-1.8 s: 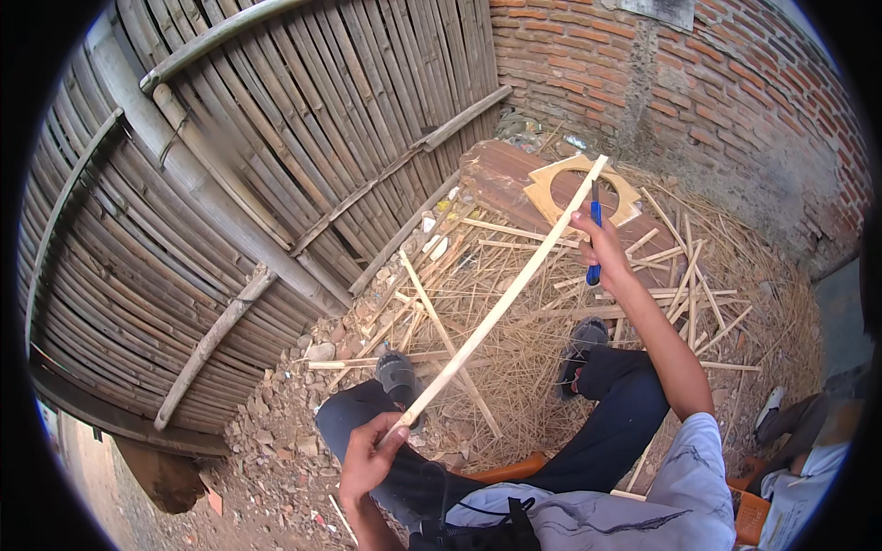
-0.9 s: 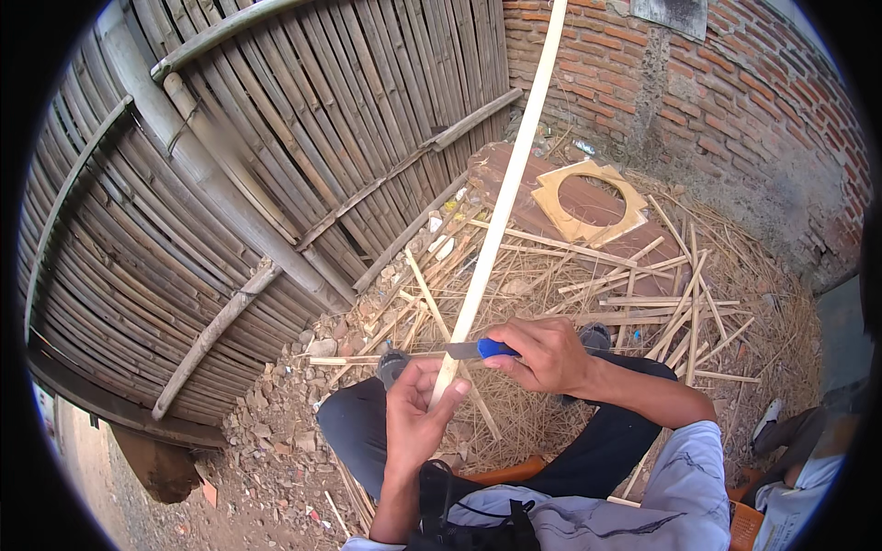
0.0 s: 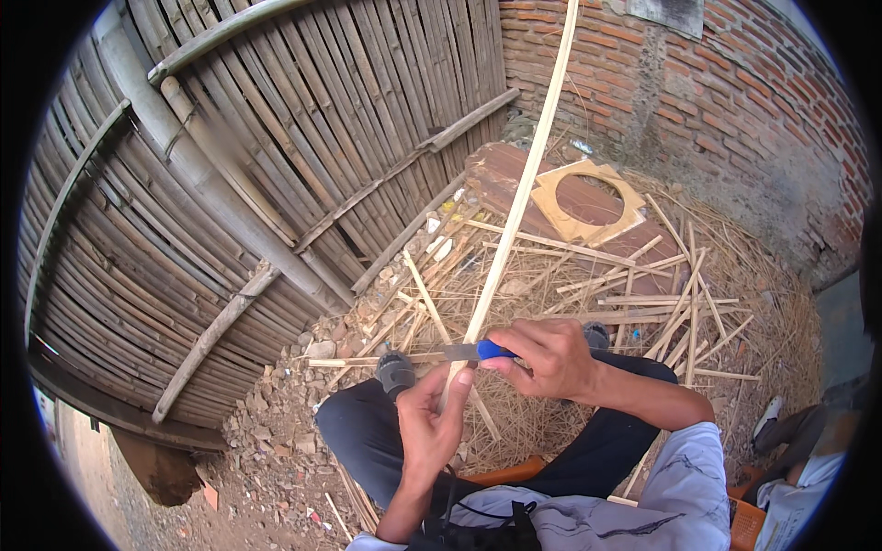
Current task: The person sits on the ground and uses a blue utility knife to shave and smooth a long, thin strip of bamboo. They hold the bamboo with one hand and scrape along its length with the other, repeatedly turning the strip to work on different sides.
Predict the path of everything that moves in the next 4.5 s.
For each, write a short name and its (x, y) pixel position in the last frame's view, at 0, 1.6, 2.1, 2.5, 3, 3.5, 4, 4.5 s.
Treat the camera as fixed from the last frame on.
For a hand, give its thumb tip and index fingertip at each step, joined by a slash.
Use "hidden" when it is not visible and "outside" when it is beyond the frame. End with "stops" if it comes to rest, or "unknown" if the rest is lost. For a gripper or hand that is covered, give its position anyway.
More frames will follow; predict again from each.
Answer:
long thin bamboo strip: (521, 200) (524, 202) (520, 213) (512, 202) (518, 263) (499, 307) (385, 318) (457, 276)
blue utility knife: (487, 351) (527, 280) (507, 319) (494, 334) (571, 226) (600, 206) (614, 245) (573, 252)
left hand: (466, 372)/(469, 360) (459, 390)/(465, 380) (467, 388)/(463, 385) (467, 380)/(464, 369) (441, 426)/(445, 427) (390, 461)/(393, 464) (319, 468)/(319, 469) (379, 430)/(376, 430)
right hand: (484, 368)/(490, 338) (520, 291)/(528, 273) (503, 331)/(510, 312) (491, 348)/(498, 326) (570, 228)/(573, 222) (594, 204)/(597, 201) (599, 246)/(605, 247) (567, 261)/(577, 252)

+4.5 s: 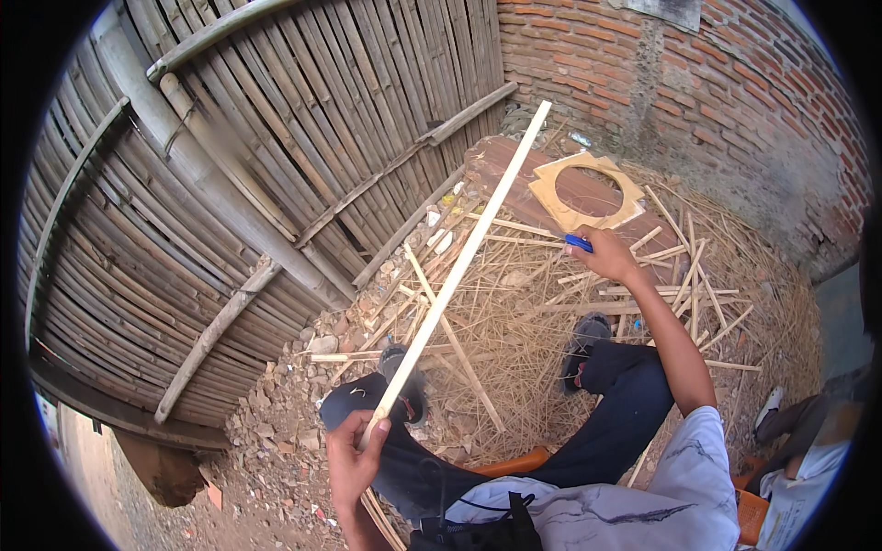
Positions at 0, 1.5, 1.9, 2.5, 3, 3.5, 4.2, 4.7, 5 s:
long thin bamboo strip: (462, 264) (524, 187) (519, 182) (517, 192) (506, 214) (506, 183) (523, 213) (535, 224) (516, 191)
blue utility knife: (575, 241) (488, 343) (493, 331) (501, 319) (575, 234) (500, 324) (553, 238) (532, 273) (494, 329)
left hand: (385, 421)/(382, 422) (476, 360)/(466, 351) (474, 353)/(467, 344) (460, 369)/(461, 370) (449, 392)/(451, 400) (468, 365)/(481, 371) (466, 381)/(480, 389) (465, 381)/(465, 381) (473, 363)/(469, 355)
right hand: (570, 250)/(579, 241) (488, 357)/(496, 335) (492, 347)/(500, 323) (499, 328)/(510, 305) (569, 232)/(574, 235) (495, 342)/(505, 319) (539, 255)/(546, 242) (524, 284)/(531, 269) (491, 342)/(498, 322)

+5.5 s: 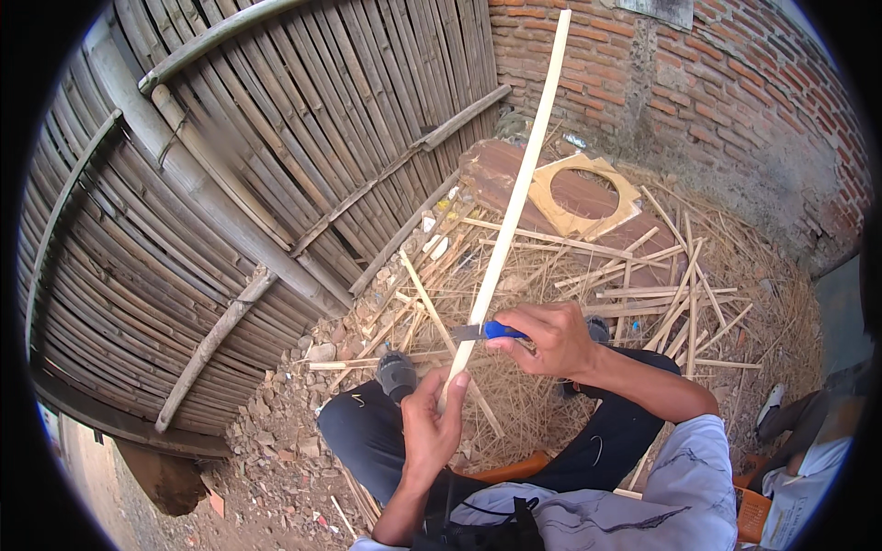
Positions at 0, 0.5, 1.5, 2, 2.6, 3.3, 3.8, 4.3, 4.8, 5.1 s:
long thin bamboo strip: (517, 204) (510, 262) (532, 261) (513, 213) (505, 205) (521, 246) (524, 242) (515, 214) (507, 213) (510, 227)
blue utility knife: (493, 331) (591, 220) (545, 273) (491, 342) (491, 336) (558, 238) (560, 240) (500, 323) (502, 310) (541, 247)
left hand: (460, 376)/(463, 372) (434, 417)/(432, 427) (474, 383)/(463, 383) (482, 367)/(471, 357) (471, 357)/(468, 349) (464, 396)/(463, 400) (465, 385)/(458, 384) (476, 360)/(462, 353) (473, 353)/(461, 360) (469, 371)/(459, 379)
right hand: (491, 346)/(496, 322) (580, 219)/(582, 224) (510, 299)/(510, 300) (487, 356)/(497, 336) (486, 353)/(497, 331) (548, 243)/(556, 235) (549, 248)/(555, 238) (495, 335)/(504, 317) (497, 323)/(505, 305) (527, 269)/(537, 258)

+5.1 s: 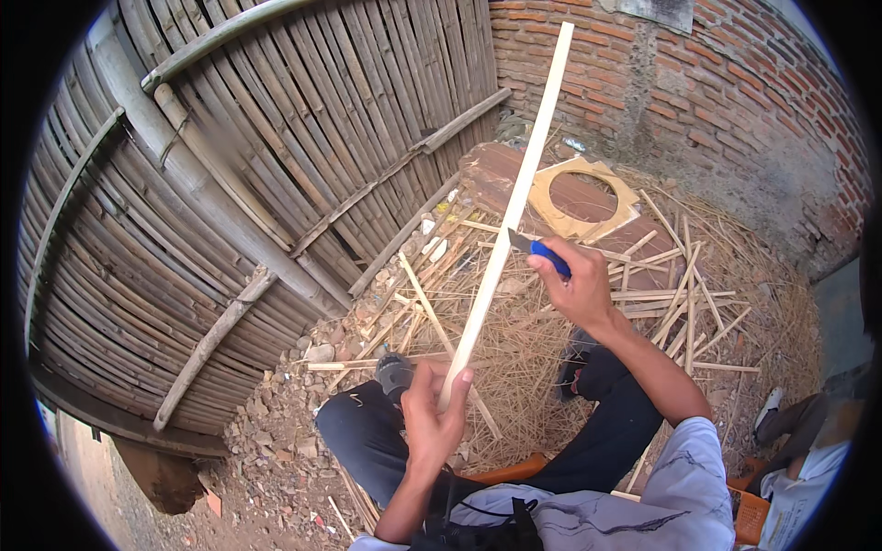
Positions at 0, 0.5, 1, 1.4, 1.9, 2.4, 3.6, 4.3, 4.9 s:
long thin bamboo strip: (509, 229) (524, 274) (523, 267) (512, 268) (468, 258) (503, 240) (510, 282) (471, 308) (495, 236)
blue utility knife: (539, 249) (634, 199) (559, 244) (539, 269) (560, 252) (492, 329) (560, 228) (603, 199) (488, 325)
left hand: (467, 371)/(457, 380) (448, 422)/(437, 430) (455, 408)/(440, 410) (476, 379)/(465, 370) (443, 369)/(438, 363) (467, 370)/(469, 354) (454, 407)/(464, 394) (423, 417)/(425, 407) (462, 366)/(463, 349)
right hand: (525, 271)/(535, 260) (625, 186)/(618, 200) (532, 263)/(526, 259) (514, 291)/(511, 291) (539, 264)/(544, 250) (489, 345)/(496, 322) (551, 236)/(559, 224) (593, 199)/(600, 198) (484, 343)/(492, 320)

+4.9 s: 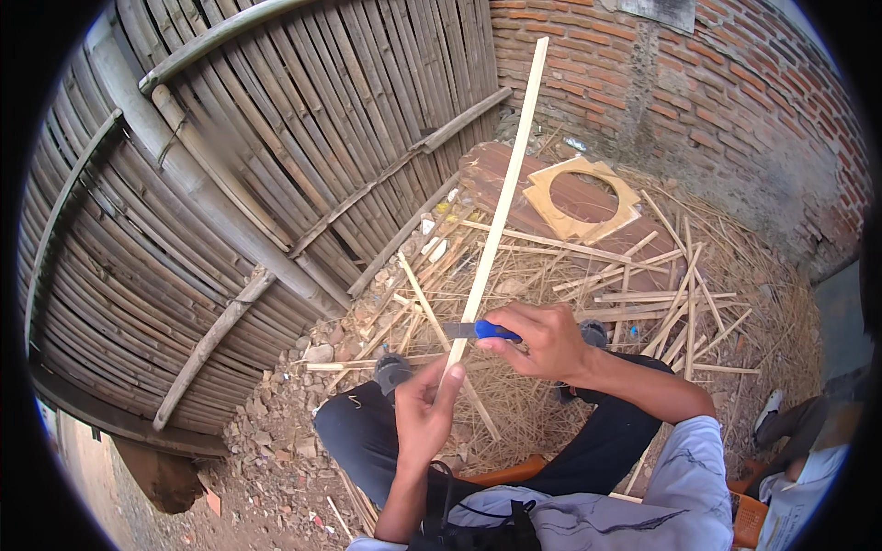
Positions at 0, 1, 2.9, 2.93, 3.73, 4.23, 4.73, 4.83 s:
long thin bamboo strip: (493, 238) (505, 264) (489, 235) (489, 235) (508, 231) (500, 252) (498, 239) (498, 240)
blue utility knife: (485, 329) (549, 248) (478, 342) (478, 342) (502, 315) (513, 299) (482, 344) (486, 336)
left hand: (459, 370)/(460, 353) (456, 401)/(464, 389) (464, 357)/(468, 346) (464, 357)/(468, 345) (463, 373)/(464, 355) (461, 380)/(459, 362) (467, 367)/(466, 349) (467, 367)/(466, 348)
right hand: (481, 347)/(490, 324) (541, 256)/(549, 239) (477, 359)/(483, 337) (477, 358)/(483, 335) (507, 306)/(515, 288) (509, 311)/(518, 294) (482, 354)/(488, 332) (484, 351)/(490, 329)

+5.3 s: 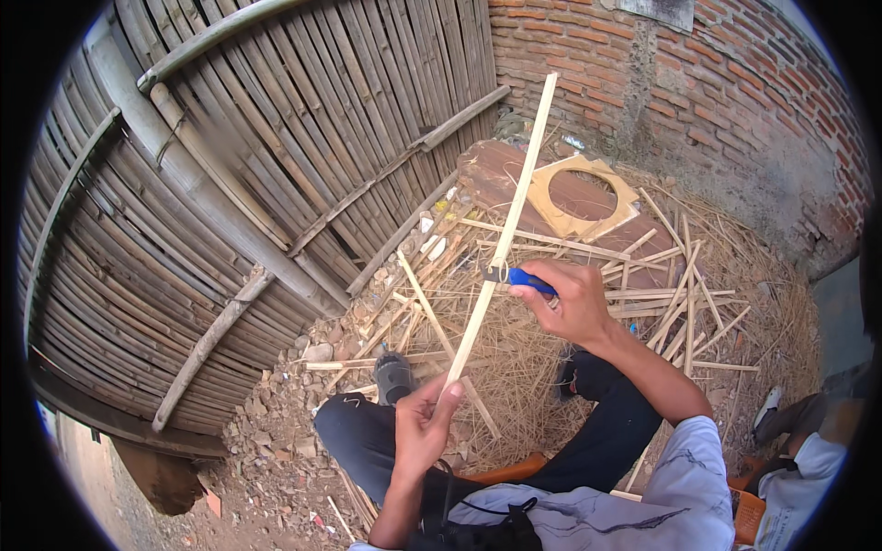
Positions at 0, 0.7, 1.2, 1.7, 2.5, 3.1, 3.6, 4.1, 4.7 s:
long thin bamboo strip: (499, 258) (509, 330) (463, 311) (477, 247) (477, 227) (486, 251) (487, 271) (492, 326) (455, 286)
blue utility knife: (520, 277) (613, 184) (587, 232) (484, 339) (470, 356) (496, 308) (516, 268) (615, 175) (575, 225)
left hand: (460, 386)/(463, 370) (430, 442)/(443, 435) (428, 414)/(423, 403) (453, 375)/(444, 360) (459, 364)/(459, 359) (460, 377)/(458, 364) (453, 394)/(459, 385) (424, 442)/(431, 439) (420, 403)/(426, 396)
right hand: (516, 283)/(524, 264) (603, 184)/(607, 187) (581, 239)/(593, 231) (486, 351)/(493, 328) (472, 371)/(479, 348) (494, 323)/(503, 305) (513, 279)/(521, 265) (604, 175)/(608, 181) (568, 234)/(577, 233)

